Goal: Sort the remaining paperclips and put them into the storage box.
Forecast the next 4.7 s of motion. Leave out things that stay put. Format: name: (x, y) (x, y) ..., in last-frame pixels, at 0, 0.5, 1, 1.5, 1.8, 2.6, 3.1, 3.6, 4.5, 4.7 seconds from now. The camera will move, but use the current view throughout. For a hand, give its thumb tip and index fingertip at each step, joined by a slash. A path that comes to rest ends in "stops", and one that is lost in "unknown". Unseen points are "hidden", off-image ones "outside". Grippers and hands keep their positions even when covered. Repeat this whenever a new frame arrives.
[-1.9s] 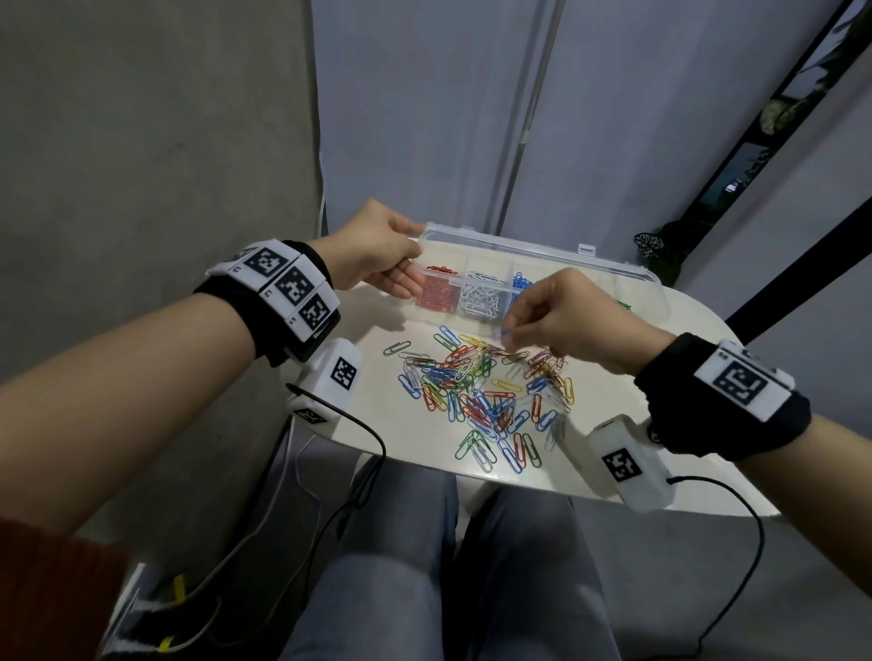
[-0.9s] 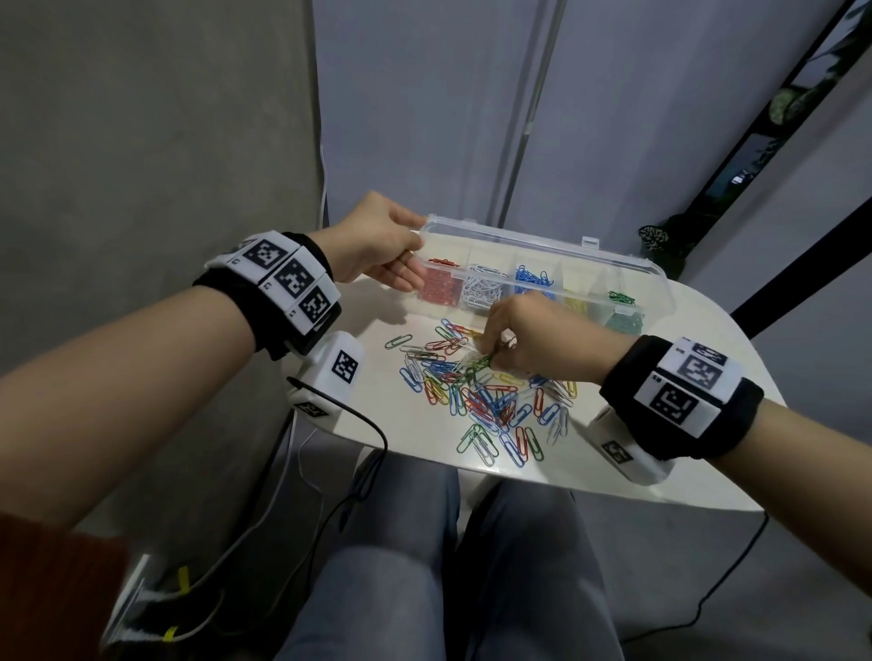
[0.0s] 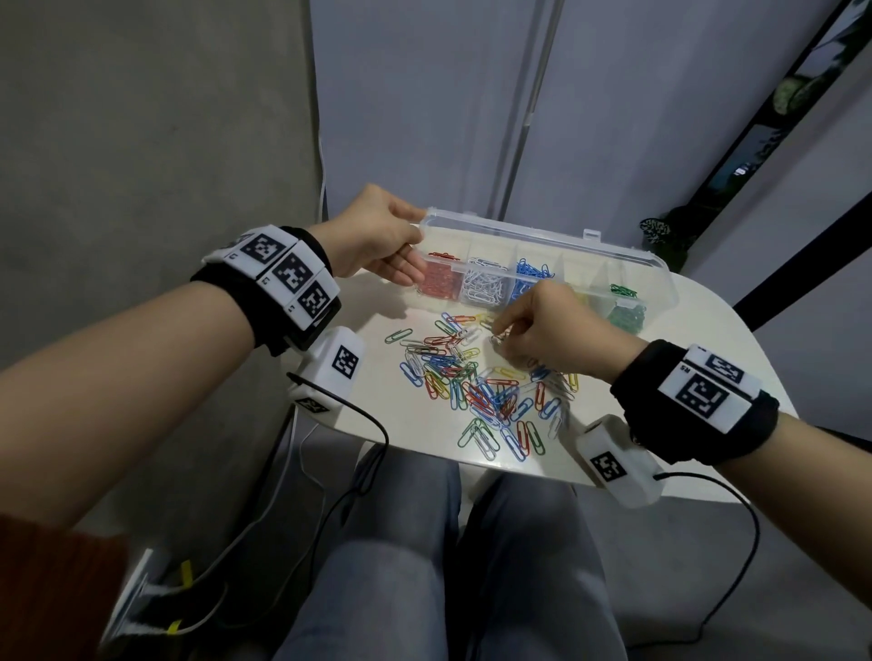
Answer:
green paperclip: (488, 326) (490, 325) (479, 342) (476, 344) (477, 338) hidden hidden hidden hidden hidden
left hand: (417, 235)/(418, 215) (417, 234)/(418, 214) (417, 235)/(417, 213) (416, 234)/(416, 213) (417, 235)/(415, 212) (413, 227)/(408, 214) (395, 379)/(420, 307) (470, 358)/(481, 314) (516, 349)/(534, 318) (524, 365)/(530, 342)
right hand: (504, 347)/(496, 340) (518, 332)/(504, 333) (505, 340)/(489, 342) (494, 341)/(488, 344) (485, 333)/(496, 335) (645, 264)/(644, 249) (617, 286)/(636, 263) (617, 286)/(628, 276) (618, 284)/(623, 292) (617, 285)/(623, 294)

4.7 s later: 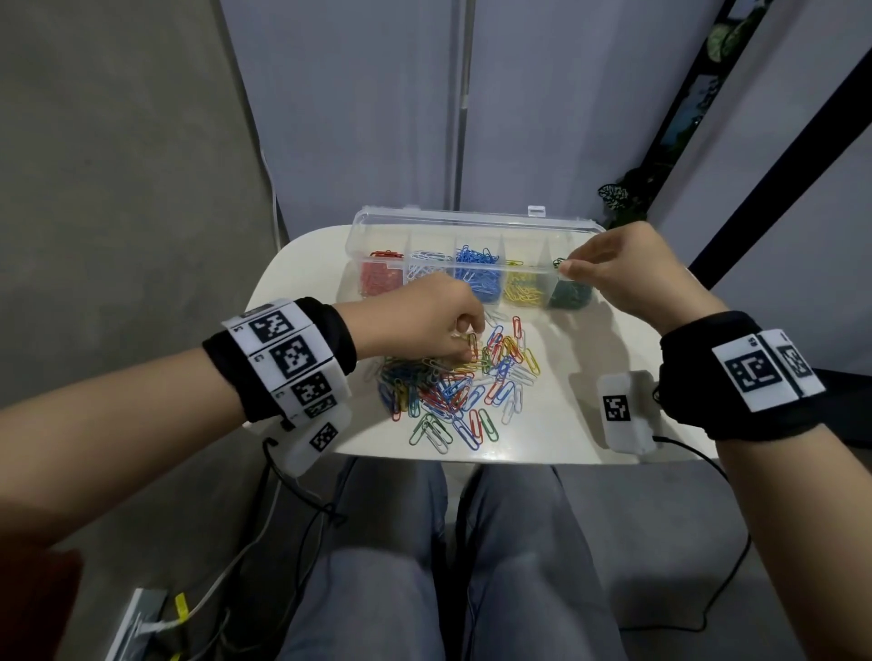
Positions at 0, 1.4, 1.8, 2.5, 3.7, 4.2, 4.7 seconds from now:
bunch of yellow paperclips: (471, 341) (469, 336) (460, 331) (479, 273) (499, 327) (500, 303) (473, 335)
left hand: (475, 352)/(480, 328) (469, 348)/(475, 347) (463, 352)/(465, 343) (493, 300)/(491, 297) (496, 337)/(505, 343) (508, 332)/(510, 325) (477, 369)/(476, 350)
right hand: (556, 259)/(565, 267) (558, 258)/(565, 269) (558, 258)/(580, 233) (553, 261)/(586, 227) (554, 260)/(584, 237) (555, 261)/(582, 243) (554, 259)/(582, 243)

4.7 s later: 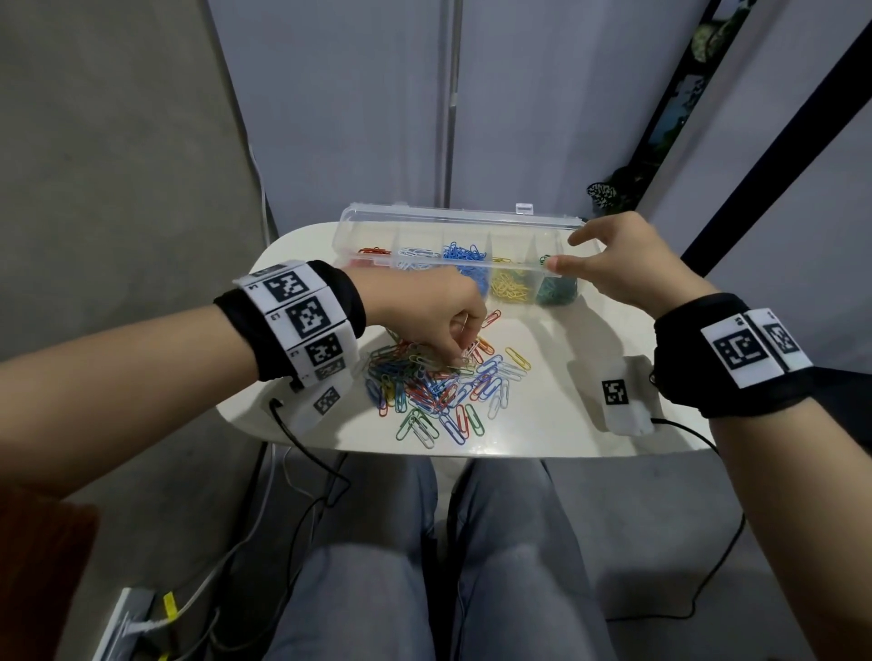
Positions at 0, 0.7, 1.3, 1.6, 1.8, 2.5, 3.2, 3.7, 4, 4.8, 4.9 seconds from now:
bunch of yellow paperclips: (461, 331) (518, 348) (531, 288) hidden hidden hidden hidden hidden hidden hidden hidden
yellow paperclip: (518, 358) (522, 359) (531, 288) hidden hidden hidden hidden hidden hidden hidden hidden
small bunch of yellow paperclips: hidden hidden hidden hidden hidden hidden (484, 331) (480, 325) (432, 336) (439, 347) (446, 346)
left hand: (464, 364)/(463, 345) (510, 351)/(521, 342) (517, 294)/(517, 291) (516, 241)/(510, 228) (513, 239)/(510, 222) (477, 337)/(475, 336) (490, 327)/(475, 321) (473, 327)/(473, 324) (433, 348)/(440, 329) (446, 345)/(436, 325) (450, 344)/(440, 329)

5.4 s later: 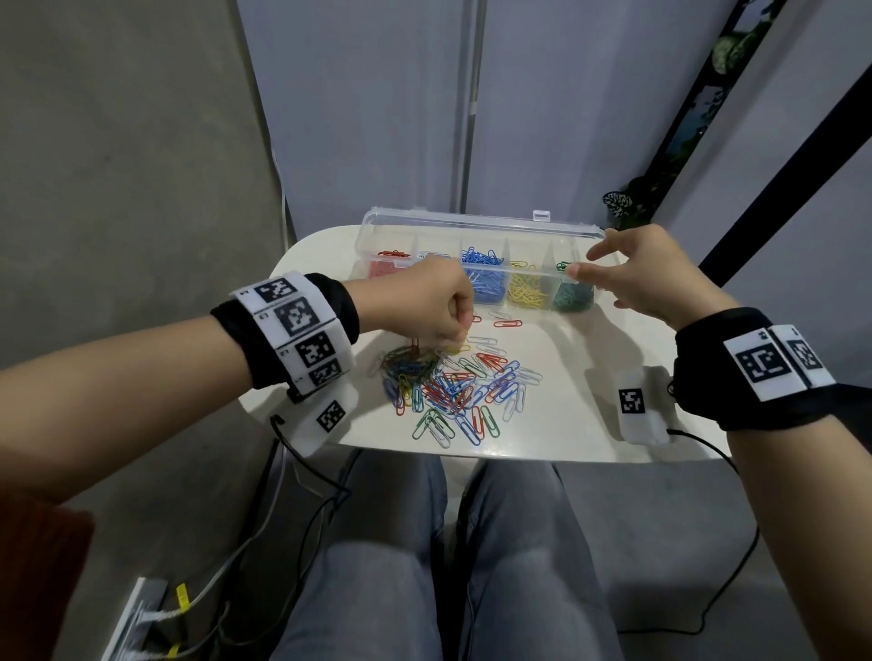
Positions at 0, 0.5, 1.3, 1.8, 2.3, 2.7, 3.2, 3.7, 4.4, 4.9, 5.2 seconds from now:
small bunch of yellow paperclips: (461, 343) (459, 347) (492, 279) hidden hidden hidden hidden hidden hidden hidden hidden
red paperclip: (507, 323) (507, 323) (507, 323) (507, 323) (507, 323) (507, 323) (499, 323) (459, 336) (450, 304) (417, 230) hidden
red paperclip: hidden hidden (463, 319) (463, 319) (463, 319) (463, 319) (448, 344) (419, 320) (436, 307) (415, 229) hidden
left hand: (460, 338)/(461, 332) (468, 345)/(467, 334) (504, 272)/(500, 276) (550, 232)/(530, 236) (423, 322)/(436, 301) (426, 337)/(447, 321) (435, 338)/(444, 338) (406, 317)/(412, 317) (430, 311)/(427, 306) (388, 282)/(372, 273) (373, 328)/(370, 308)
right hand: (561, 266)/(584, 260) (562, 265)/(583, 260) (562, 267)/(582, 261) (561, 267)/(582, 258) (572, 269)/(579, 262) (515, 306)/(502, 291) (498, 320)/(500, 326) (468, 322)/(455, 310) (455, 301)/(456, 298) (425, 233)/(429, 226) (421, 233)/(419, 211)

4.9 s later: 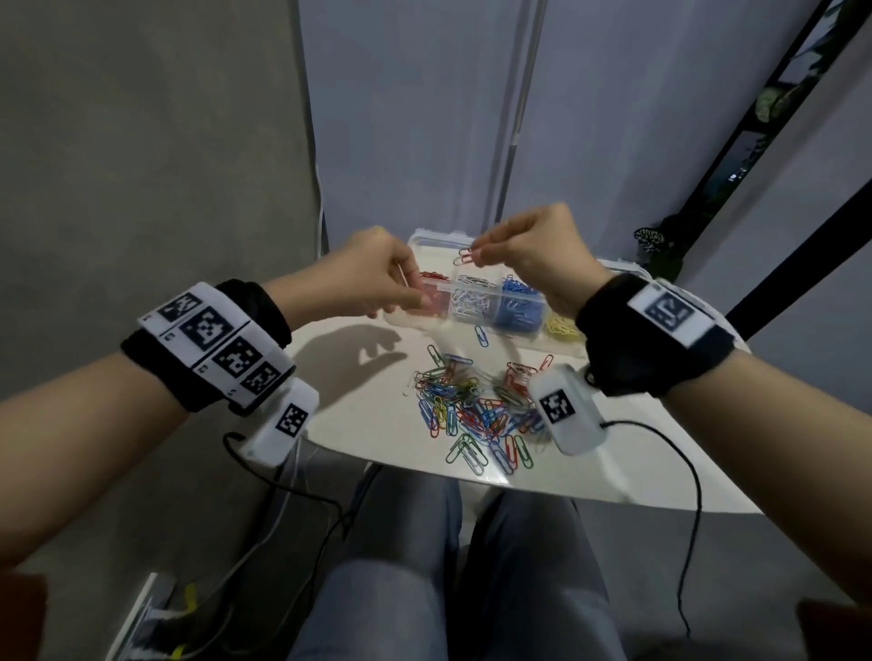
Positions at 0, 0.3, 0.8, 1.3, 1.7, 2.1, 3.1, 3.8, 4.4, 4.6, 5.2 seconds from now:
bunch of red paperclips: hidden hidden (510, 376) (516, 354) (521, 364) (511, 365) hidden hidden hidden hidden hidden
small bunch of red paperclips: hidden hidden (544, 365) (538, 360) (537, 367) (538, 371) (536, 364) (516, 383) (447, 246) hidden hidden
left hand: (431, 305)/(416, 295) (413, 348)/(411, 328) (498, 380)/(527, 374) (508, 348)/(511, 351) (516, 362)/(521, 358) (498, 362)/(491, 364) (444, 260)/(439, 239) (409, 244)/(388, 227) (407, 256)/(408, 237) stops
right hand: (473, 261)/(477, 253) (468, 259)/(467, 238) (557, 359)/(528, 349) (560, 366)/(554, 371) (552, 368)/(553, 373) (553, 363)/(548, 372) (545, 367)/(545, 368) (521, 389)/(526, 386) (448, 247)/(456, 242) (434, 250)/(445, 240) (516, 388)/(528, 386)

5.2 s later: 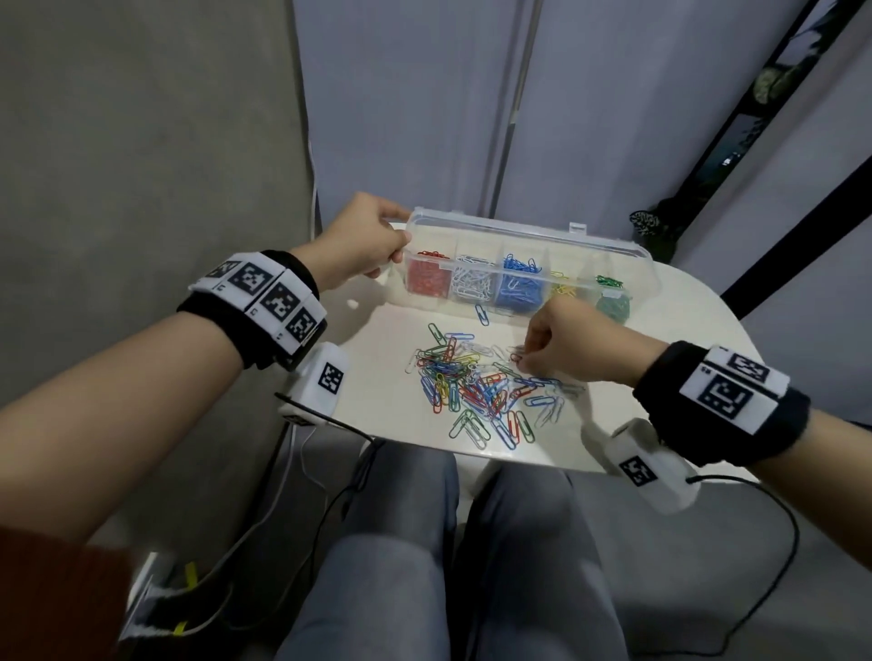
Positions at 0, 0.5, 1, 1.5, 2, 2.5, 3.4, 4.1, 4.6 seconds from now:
red paperclip: (519, 358) (520, 380) (513, 333) hidden hidden hidden hidden hidden hidden
white paperclips: hidden hidden (561, 392) (561, 392) (561, 392) (550, 384) (495, 242) hidden hidden
right hand: (516, 365)/(528, 363) (529, 397)/(507, 384) (510, 347)/(515, 344) (430, 225)/(442, 208) (550, 421)/(567, 381) (557, 380)/(555, 381) (486, 228)/(498, 223) (539, 370)/(530, 361) (537, 352)/(538, 348)

